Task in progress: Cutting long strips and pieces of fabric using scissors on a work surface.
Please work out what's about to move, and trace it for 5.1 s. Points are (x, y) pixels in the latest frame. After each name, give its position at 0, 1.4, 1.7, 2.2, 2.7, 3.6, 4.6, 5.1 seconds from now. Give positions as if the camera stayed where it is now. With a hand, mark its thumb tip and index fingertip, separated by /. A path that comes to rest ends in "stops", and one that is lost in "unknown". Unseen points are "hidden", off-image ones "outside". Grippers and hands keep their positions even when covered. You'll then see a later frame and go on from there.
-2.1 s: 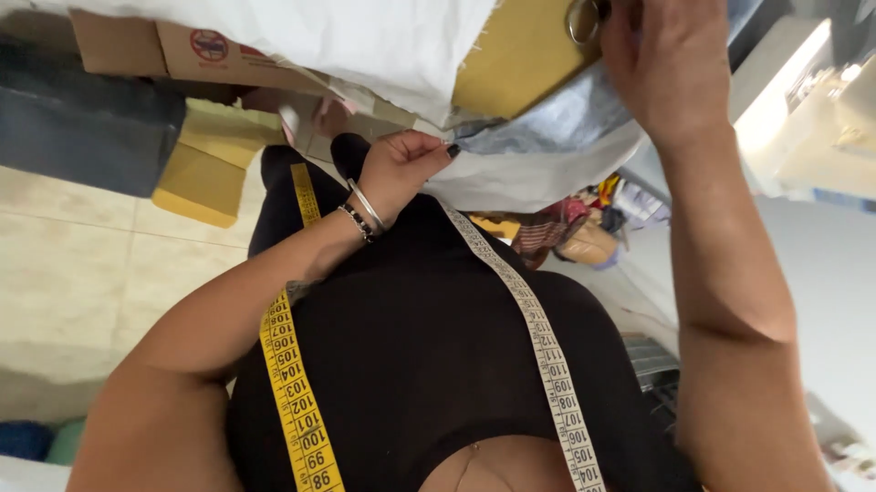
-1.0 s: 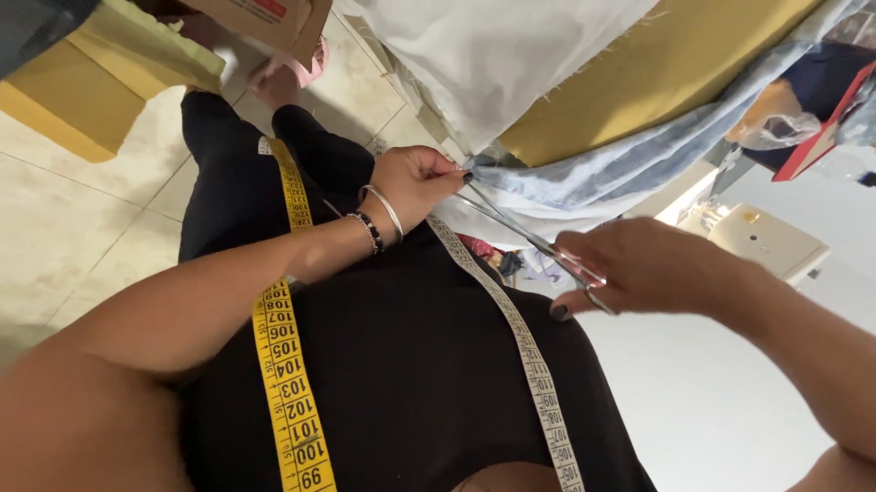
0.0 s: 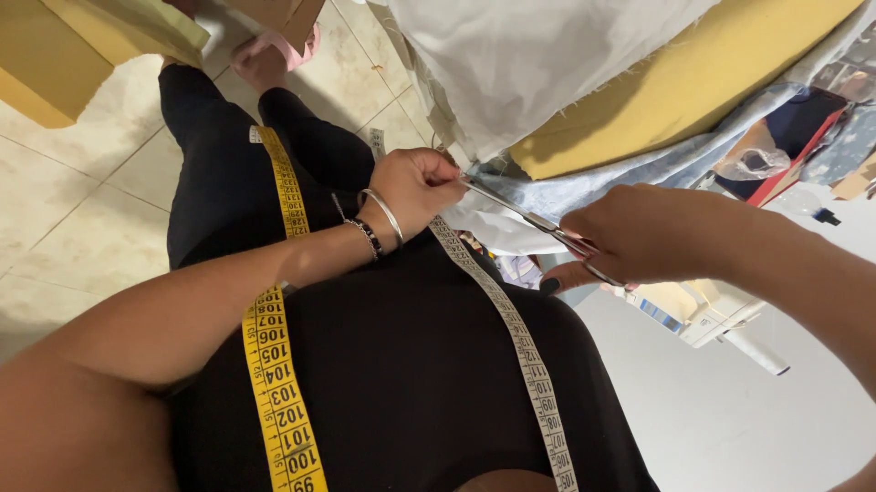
metal scissors: (545, 227) (605, 202) (710, 83) (610, 131) stops
blue patterned fabric with white and black mesh panels: (630, 175) (590, 199) (608, 198) (617, 194) (591, 200) (600, 200) (575, 193) (598, 224)
left hand: (467, 185)/(461, 184) (472, 188)/(468, 188) (468, 192)/(465, 185) (467, 162)/(454, 176) (486, 164)/(467, 177) (482, 152)/(462, 156) (468, 194)/(466, 193) (509, 218)/(520, 222)
right hand: (584, 249)/(617, 266) (617, 270)/(650, 234) (702, 163)/(745, 109) (431, 219)/(488, 167) (496, 201)/(497, 191) (513, 208)/(520, 239) (498, 240)/(493, 226) (627, 280)/(647, 283)

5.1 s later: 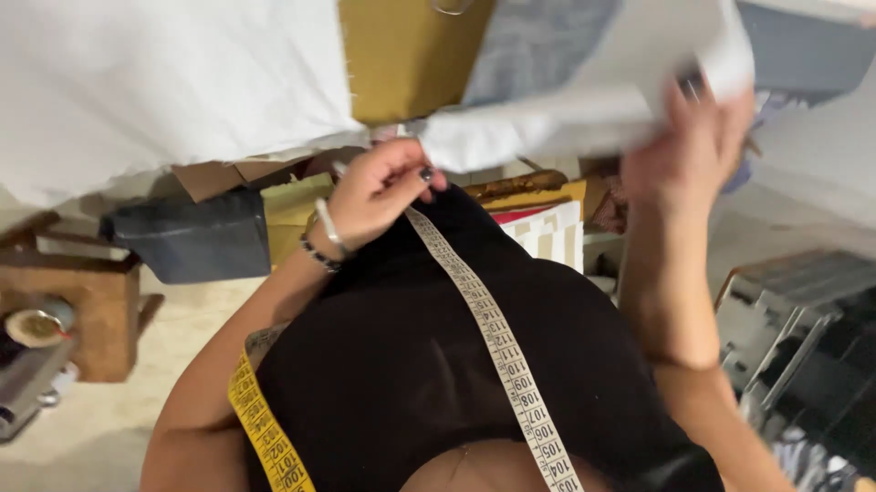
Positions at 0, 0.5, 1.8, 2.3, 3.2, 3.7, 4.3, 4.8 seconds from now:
metal scissors: (452, 5) (452, 5) hidden outside (680, 103) outside outside outside
blue patterned fabric with white and black mesh panels: (561, 61) (481, 52) outside outside outside outside outside outside
left hand: (424, 170)/(439, 162) (410, 133)/(366, 88) outside outside outside outside outside outside
right hand: (659, 80)/(700, 51) (643, 39)/(651, 34) (612, 125)/(609, 127) (620, 185)/(607, 152) (684, 106)/(675, 101) (659, 3)/(675, 10) (661, 7)/(666, 38) (666, 19)/(677, 44)

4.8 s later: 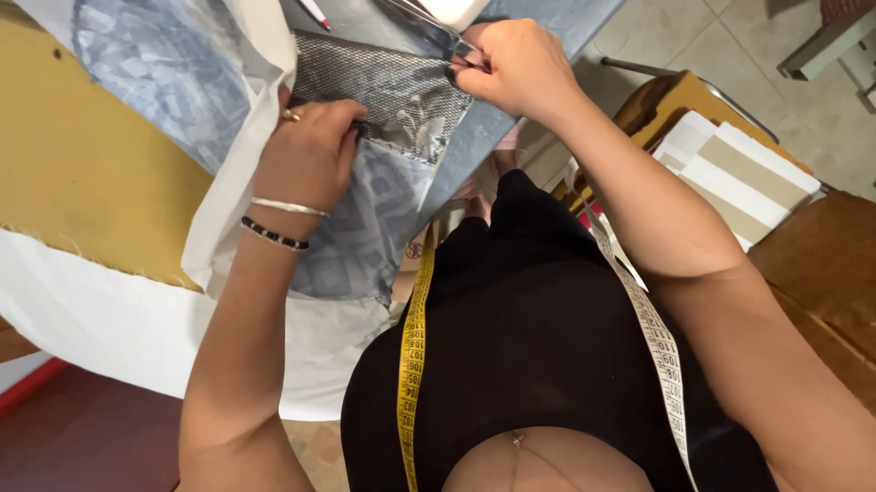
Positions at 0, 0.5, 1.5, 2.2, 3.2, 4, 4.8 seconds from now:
metal scissors: (441, 36) (429, 51) (454, 100) (476, 69) (454, 60) (427, 131) (461, 64)
blue patterned fabric with white and black mesh panels: (274, 130) (269, 144) (274, 168) (281, 164) (290, 163) (284, 164) (281, 153)
left hand: (351, 134)/(360, 118) (321, 168)/(323, 126) (326, 161)/(320, 144) (308, 152)/(322, 155) (323, 160)/(331, 154) (322, 160)/(330, 142) (323, 156)/(327, 143)
right hand: (464, 69)/(494, 77) (437, 119)/(462, 120) (437, 149)/(448, 148) (447, 118)/(451, 107) (457, 99)/(497, 99) (435, 160)/(466, 164) (460, 106)/(466, 110)

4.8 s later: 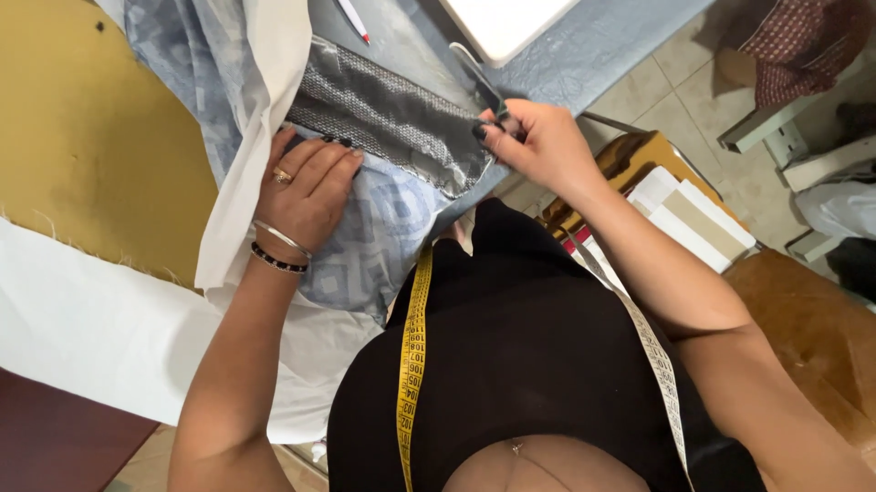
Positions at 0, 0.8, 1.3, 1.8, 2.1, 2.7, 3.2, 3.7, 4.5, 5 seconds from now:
metal scissors: (491, 98) (498, 94) (442, 100) (440, 61) (445, 62) (448, 68) (438, 82) (439, 80) (445, 86) (508, 89)
blue patterned fabric with white and black mesh panels: (301, 157) (301, 165) (322, 173) (332, 159) (295, 186) (289, 194) (254, 203) (236, 205) (211, 180) (238, 181)
left hand: (356, 165)/(360, 153) (345, 169)/(360, 162) (333, 168)/(346, 156) unknown
right hand: (485, 135)/(489, 139) (488, 128)/(516, 144) (443, 123)/(440, 85) (447, 94)/(454, 83) (450, 93)/(458, 83) (449, 95)/(454, 86) (441, 102)/(451, 104) (442, 100)/(443, 101) (447, 108)/(444, 100) (493, 126)/(497, 114)

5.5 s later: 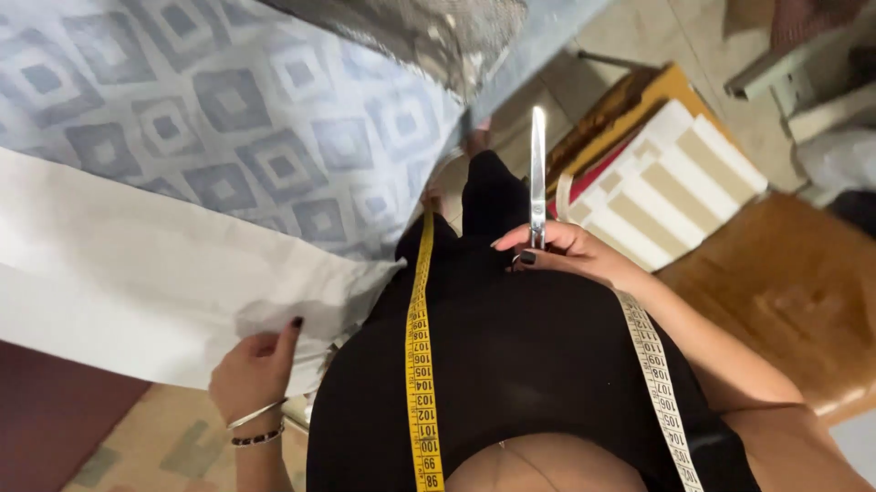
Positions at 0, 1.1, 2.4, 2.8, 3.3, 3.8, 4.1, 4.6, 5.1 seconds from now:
metal scissors: (538, 212) (488, 249) (414, 328) (413, 326) (405, 321) (417, 303) (420, 263) (402, 239) (417, 246)
blue patterned fabric with white and black mesh panels: (233, 130) (265, 180) (342, 192) (356, 187) (365, 187) (360, 192) (370, 205) (336, 184) (341, 190)
left hand: (299, 325)/(290, 347) (417, 298)/(402, 280) (401, 268)/(399, 273) (401, 272)/(398, 276) (401, 275)/(396, 278) (398, 275)/(392, 278) (409, 280)/(409, 274) (398, 277)/(396, 271) (404, 293)/(396, 280)
right hand: (529, 261)/(504, 247) (470, 315)/(472, 285) (424, 366)/(411, 361) (414, 360)/(410, 365) (403, 354)/(403, 358) (406, 342)/(406, 348) (397, 300)/(396, 286) (390, 275)/(393, 267) (400, 277)/(401, 272)

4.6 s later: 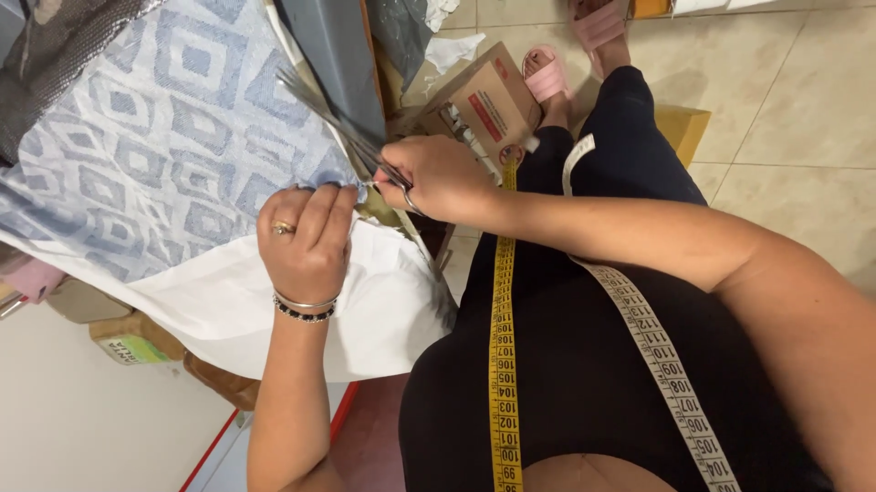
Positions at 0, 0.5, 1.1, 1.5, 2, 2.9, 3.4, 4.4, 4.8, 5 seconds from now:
metal scissors: (363, 148) (379, 143) (389, 133) (451, 214) (440, 218) (436, 220) (434, 220) (431, 220) (424, 175) (354, 128)
blue patterned fabric with white and black mesh panels: (171, 150) (178, 152) (172, 145) (173, 146) (180, 142) (181, 140) (179, 139) (184, 136) (183, 139) (173, 137)
left hand: (350, 191)/(354, 186) (366, 202)/(360, 195) (350, 175)/(350, 179) (348, 169)/(352, 182) (350, 166)/(354, 184) (351, 167)/(356, 185) (350, 170)/(353, 188) stops
right hand: (381, 193)/(387, 182) (386, 187)/(392, 181) (388, 182)/(395, 174) (468, 264)/(488, 258) (458, 268)/(481, 263) (452, 270)/(472, 267) (449, 268)/(471, 269) (447, 267)/(469, 268) (425, 228)/(427, 210) (375, 183)/(383, 167)

